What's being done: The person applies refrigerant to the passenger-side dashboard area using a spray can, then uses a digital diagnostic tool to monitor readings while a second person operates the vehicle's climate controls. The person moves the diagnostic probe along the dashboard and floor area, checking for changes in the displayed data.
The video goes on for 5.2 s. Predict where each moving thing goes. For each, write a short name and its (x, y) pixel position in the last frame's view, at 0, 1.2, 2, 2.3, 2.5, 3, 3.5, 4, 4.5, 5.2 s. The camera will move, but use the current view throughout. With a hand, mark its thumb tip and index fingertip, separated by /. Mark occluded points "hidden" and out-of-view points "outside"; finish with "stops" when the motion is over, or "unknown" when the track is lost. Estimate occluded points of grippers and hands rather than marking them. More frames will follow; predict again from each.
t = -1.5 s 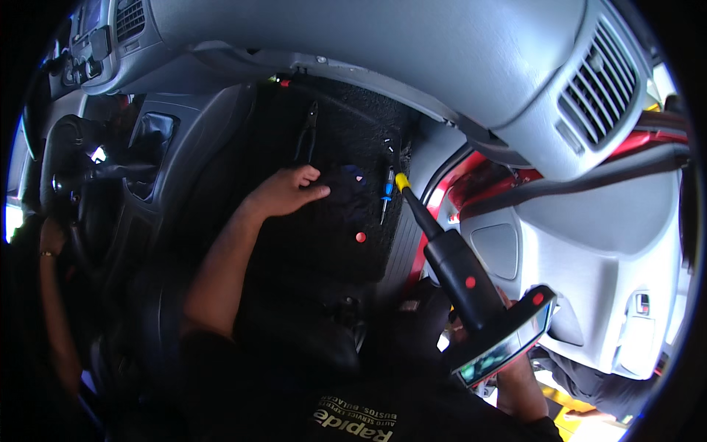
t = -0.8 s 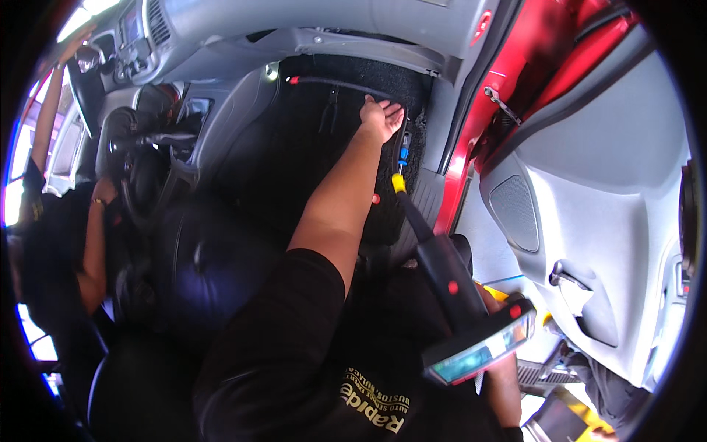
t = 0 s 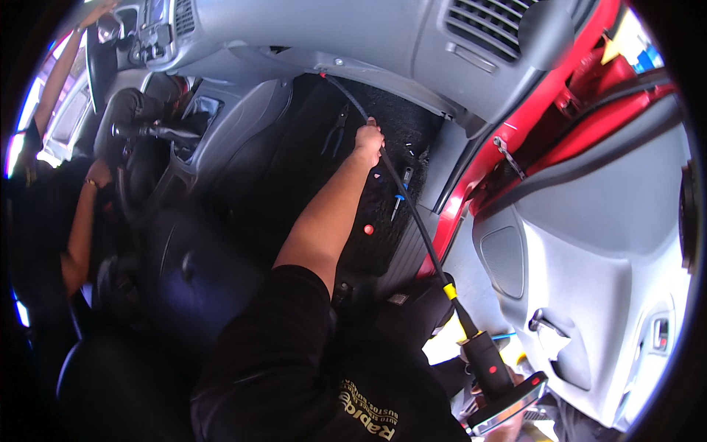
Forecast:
black and red inspection camera with screen and flexible probe: (495, 378) (408, 249) (395, 241) (393, 241) (395, 243) (397, 228) (444, 237) (457, 247) (430, 240) (432, 246)
left hand: (372, 118)/(379, 130) (387, 81)/(393, 81) (379, 77)/(384, 75) (376, 79)/(381, 75) (380, 82)/(386, 78) (369, 64)/(371, 63) (409, 86)/(409, 90) (418, 145)/(411, 156) (385, 235)/(372, 232) (376, 224)/(374, 215)
right hand: (477, 388)/(499, 358) (457, 223)/(464, 202) (457, 219)/(464, 202) (458, 220)/(465, 204) (458, 215)/(465, 200) (460, 223)/(466, 210) (452, 238)/(458, 226) (442, 272)/(446, 260) (427, 268)/(436, 255) (424, 267)/(436, 251)

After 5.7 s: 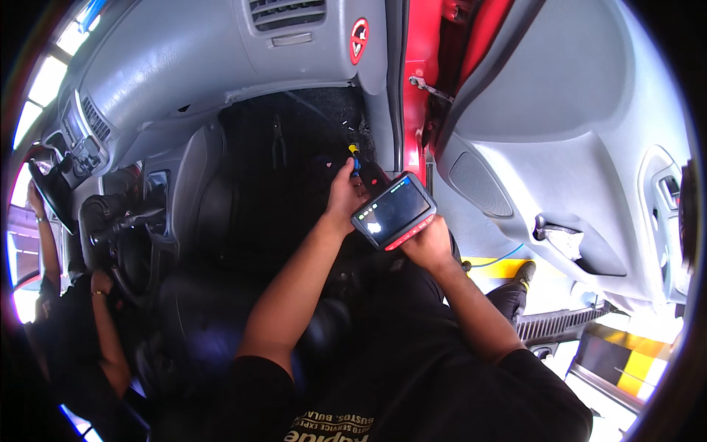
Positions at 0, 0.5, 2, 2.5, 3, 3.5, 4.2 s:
black and red inspection camera with screen and flexible probe: (390, 207) (392, 214) (402, 220) stops
left hand: (351, 160)/(373, 173) (375, 167)/(384, 176) (379, 174)/(387, 180) (377, 174)/(387, 181) (378, 174)/(387, 182) (383, 176)/(389, 182) (384, 176)/(390, 182)
right hand: (394, 231)/(400, 213) (391, 237)/(395, 219) (397, 246)/(395, 227) (397, 246)/(395, 222) (396, 243)/(394, 224) stops

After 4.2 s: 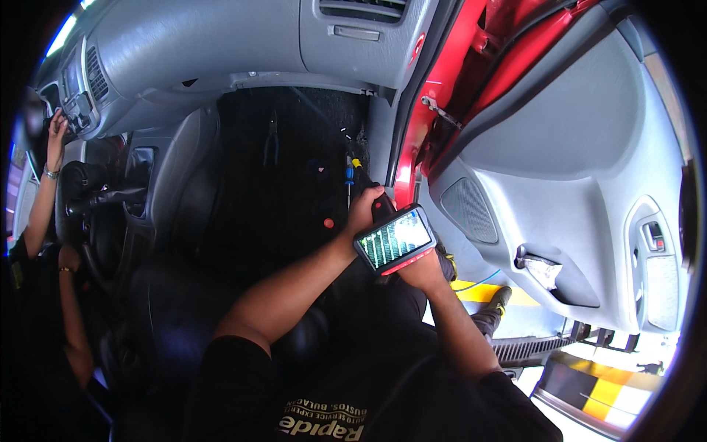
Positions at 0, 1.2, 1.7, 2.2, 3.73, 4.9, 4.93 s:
black and red inspection camera with screen and flexible probe: (392, 232) (398, 232) (399, 232) (399, 232) (416, 239) (401, 251) (399, 249)
left hand: (380, 189)/(384, 196) (378, 201)/(388, 194) (378, 200)/(388, 194) (377, 198)/(388, 195) (350, 158)/(356, 167) (300, 101)/(313, 109) (302, 104)/(318, 116)
right hand: (387, 254)/(384, 238) (392, 254)/(388, 237) (393, 263)/(390, 240) (402, 269)/(400, 236) (406, 272)/(408, 251) (397, 270)/(395, 249) (395, 270)/(394, 248)

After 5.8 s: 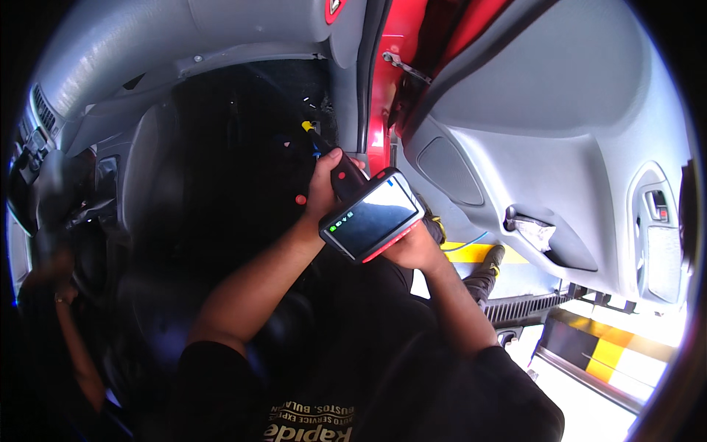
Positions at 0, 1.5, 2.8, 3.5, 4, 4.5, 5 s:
left hand: (333, 150)/(354, 166) (342, 169)/(360, 159) (343, 173)/(359, 163) (343, 173)/(359, 163) (337, 165)/(359, 161) stops

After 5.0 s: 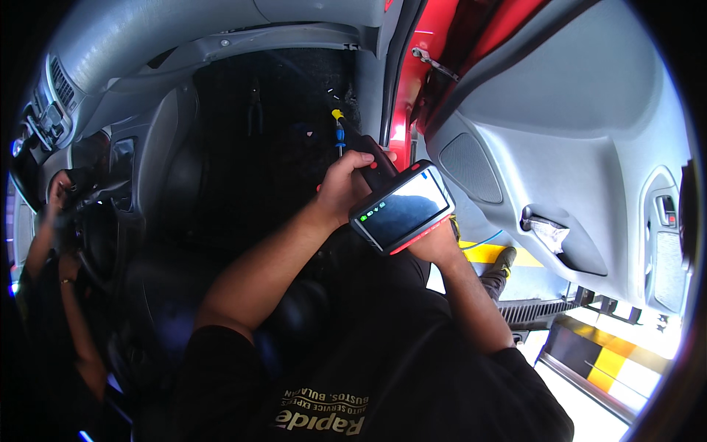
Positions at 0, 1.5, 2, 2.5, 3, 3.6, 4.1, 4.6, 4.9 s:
left hand: (365, 155)/(384, 150) (359, 150)/(381, 153) (359, 150)/(381, 154) (351, 132)/(374, 148) (332, 119)/(346, 119) stops

